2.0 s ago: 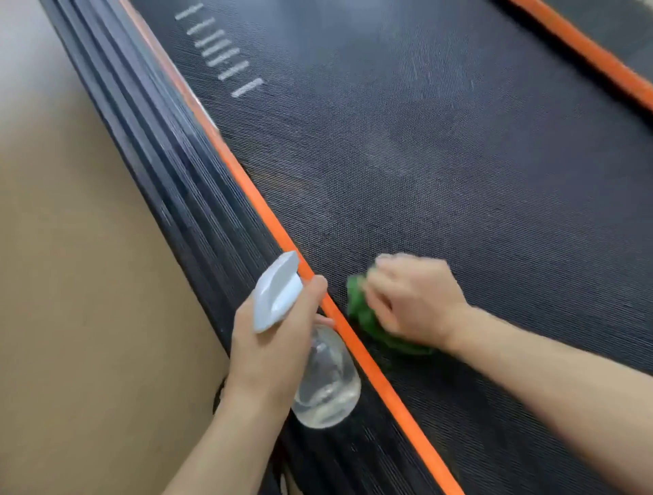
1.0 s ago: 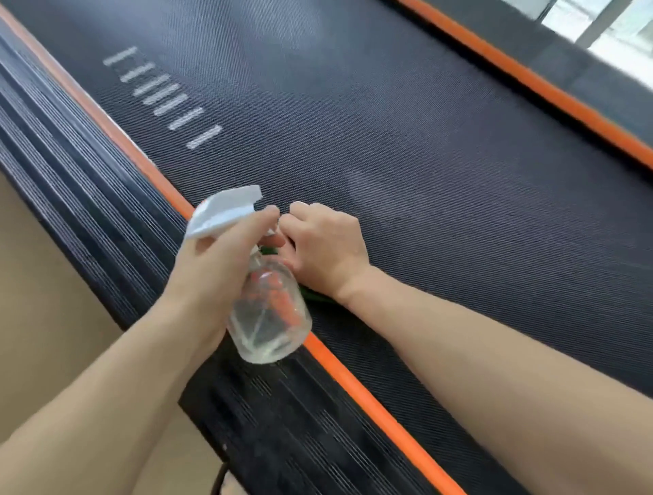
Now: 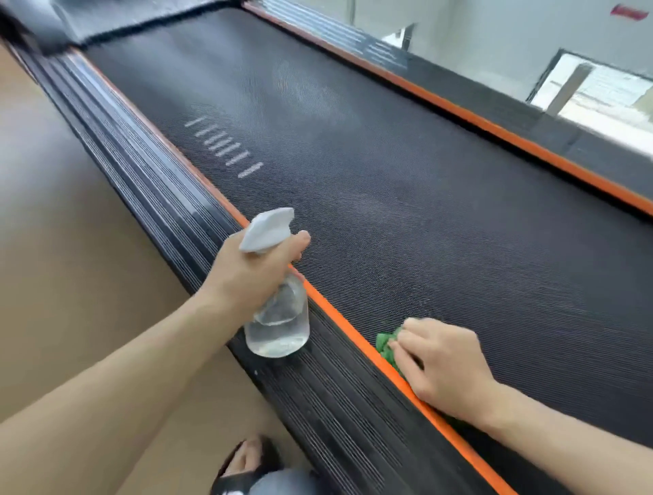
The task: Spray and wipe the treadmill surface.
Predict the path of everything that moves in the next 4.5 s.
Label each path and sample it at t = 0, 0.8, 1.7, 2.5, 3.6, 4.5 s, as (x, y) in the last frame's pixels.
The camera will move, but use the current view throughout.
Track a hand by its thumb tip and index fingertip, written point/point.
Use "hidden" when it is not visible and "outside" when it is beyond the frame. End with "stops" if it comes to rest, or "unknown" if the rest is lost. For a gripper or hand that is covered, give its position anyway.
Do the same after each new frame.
clear spray bottle with white trigger: (276, 289) (246, 268) (195, 272) (197, 253) (290, 197) (304, 194)
green cleaning cloth: (398, 355) (309, 274) (330, 297) (305, 264) (316, 272) (365, 258)
left hand: (312, 231)/(296, 254) (271, 213)/(270, 223) (218, 218)/(213, 239) (222, 198)/(224, 218) (327, 162)/(316, 185) (348, 163)/(338, 172)
right hand: (394, 338)/(409, 355) (307, 261)/(324, 276) (320, 279)/(339, 295) (290, 252)/(310, 265) (318, 260)/(332, 276) (365, 224)/(375, 239)

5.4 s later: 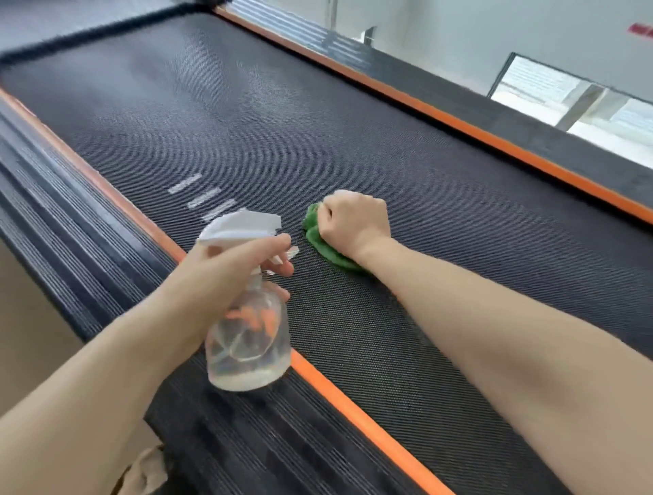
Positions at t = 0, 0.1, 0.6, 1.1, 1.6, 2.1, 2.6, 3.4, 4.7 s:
clear spray bottle with white trigger: (247, 306) (225, 308) (181, 322) (157, 312) (143, 338) (136, 331) (103, 333) (130, 303) (146, 287)
green cleaning cloth: (326, 242) (324, 252) (274, 264) (326, 367) (272, 319) (358, 395) (212, 255) (214, 265) (238, 249)
left hand: (288, 240)/(286, 262) (270, 242)/(266, 265) (249, 262)/(234, 288) (227, 243)/(210, 280) (210, 270)/(196, 306) (200, 264)/(188, 300) (153, 259)/(144, 286) (178, 233)/(171, 263) (178, 220)/(181, 253)
right hand: (323, 202)/(333, 221) (321, 220)/(334, 239) (256, 224)/(274, 239) (302, 339)/(328, 352) (267, 303)/(291, 318) (348, 360)/(372, 377) (198, 227)/(222, 238) (204, 258)/(233, 272) (223, 209)/(241, 224)

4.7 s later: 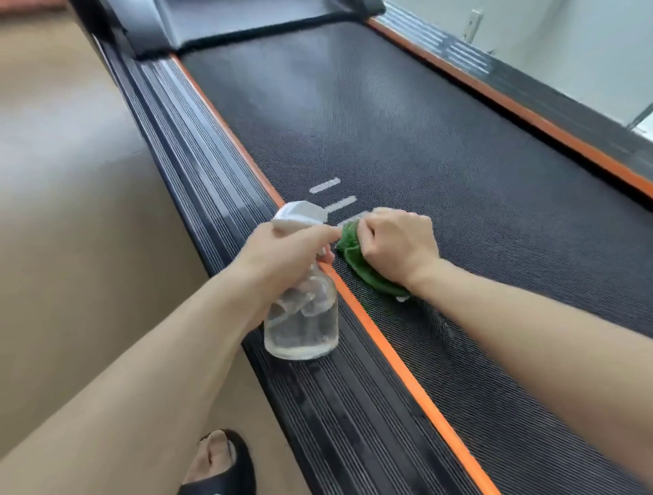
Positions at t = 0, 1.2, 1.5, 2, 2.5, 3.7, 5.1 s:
clear spray bottle with white trigger: (301, 288) (241, 261) (227, 265) (231, 194) (219, 174) (279, 130) (282, 124)
green cleaning cloth: (365, 263) (393, 334) (311, 208) (343, 268) (283, 187) (353, 173) (377, 224)
left hand: (346, 230)/(338, 262) (273, 188)/(271, 205) (266, 198)/(264, 215) (272, 140)/(267, 161) (256, 119)/(253, 148) (326, 103)/(310, 119) (332, 101)/(324, 113)
right hand: (362, 220)/(373, 239) (387, 320)/(407, 341) (304, 168)/(318, 184) (341, 248)/(359, 274) (280, 162)/(294, 180) (358, 139)/(365, 158) (378, 190)/(390, 209)

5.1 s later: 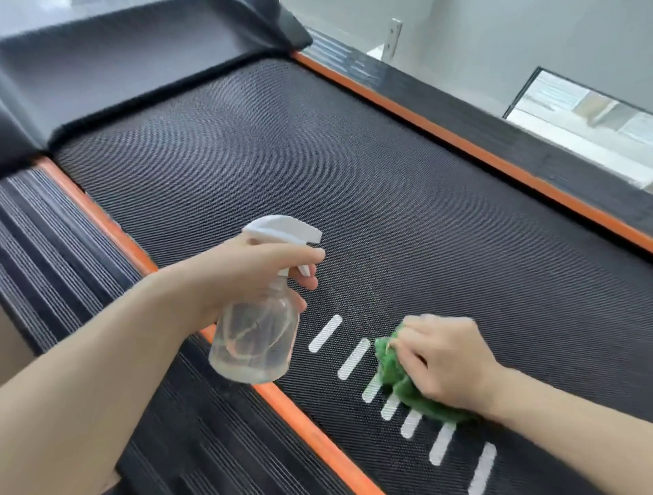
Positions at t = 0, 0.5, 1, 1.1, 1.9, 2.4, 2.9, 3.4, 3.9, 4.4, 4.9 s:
clear spray bottle with white trigger: (262, 306) (162, 322) (116, 323) (100, 320) (76, 302) (32, 313) (40, 297) (39, 237) (88, 200) (91, 202) (79, 225)
green cleaning cloth: (410, 383) (313, 360) (206, 254) (201, 265) (217, 313) (178, 262) (238, 337) (133, 196) (192, 269) (229, 316) (210, 183)
left hand: (326, 256)/(317, 273) (229, 261)/(224, 283) (166, 248)/(165, 275) (151, 249)/(149, 275) (90, 224)/(94, 257) (45, 232)/(51, 253) (75, 210)/(74, 246) (56, 163)/(70, 184) (123, 142)/(113, 163) (133, 144)/(123, 171) (123, 167)/(117, 192)
right hand: (396, 331)/(416, 352) (308, 320)/(327, 337) (188, 212)/(206, 224) (192, 229)/(211, 242) (208, 298)/(238, 316) (125, 218)/(155, 232) (232, 324)/(260, 340) (104, 158)/(128, 173) (172, 226)/(193, 240) (224, 299)/(247, 318) (203, 143)/(217, 161)

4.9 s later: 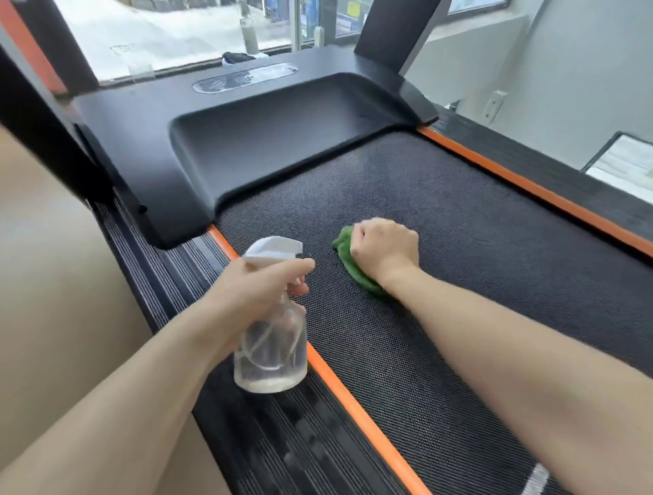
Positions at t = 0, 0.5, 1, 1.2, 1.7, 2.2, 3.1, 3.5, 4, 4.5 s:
clear spray bottle with white trigger: (271, 319) (292, 288) (323, 312) (347, 330) (334, 379) (324, 372) (325, 265) (316, 244) (273, 236) (269, 243)
green cleaning cloth: (355, 261) (382, 352) (388, 375) (436, 408) (424, 414) (411, 303) (377, 354) (385, 288) (347, 330) (328, 213)
left hand: (318, 259)/(310, 286) (326, 232)/(322, 253) (372, 258)/(363, 272) (403, 285)/(389, 294) (383, 316)/(375, 326) (369, 311)/(361, 322) (359, 222)/(350, 244) (354, 203)/(349, 217) (284, 200)/(287, 208) (271, 203)/(280, 222)
right hand: (358, 223)/(362, 239) (366, 308)/(387, 325) (388, 334)/(404, 355) (425, 355)/(445, 375) (432, 373)/(450, 397) (426, 269)/(423, 293) (389, 321)/(401, 343) (393, 248)/(400, 270) (347, 305)/(362, 319) (334, 185)/(340, 202)

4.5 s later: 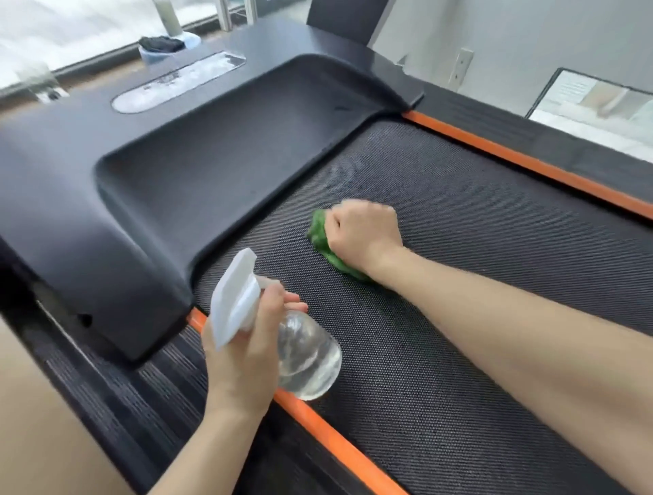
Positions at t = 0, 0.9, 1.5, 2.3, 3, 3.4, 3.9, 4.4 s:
clear spray bottle with white trigger: (284, 335) (287, 336) (224, 392) (172, 445) (187, 430) (193, 429) (192, 421) (189, 423)
green cleaning cloth: (333, 247) (361, 365) (336, 400) (272, 357) (269, 357) (235, 316) (376, 455) (333, 412)
left hand: (275, 281)/(288, 295) (277, 284)/(289, 298) (222, 289)/(225, 331) (189, 342)/(198, 361) (188, 344)/(197, 373) (196, 344)/(209, 373) (198, 340)/(210, 364) (198, 340)/(209, 362)
right hand: (333, 212)/(343, 229) (338, 318)/(358, 335) (324, 355)/(349, 375) (261, 330)/(286, 345) (264, 337)/(289, 354) (218, 272)/(240, 286) (360, 425)/(389, 442) (326, 395)/(355, 414)

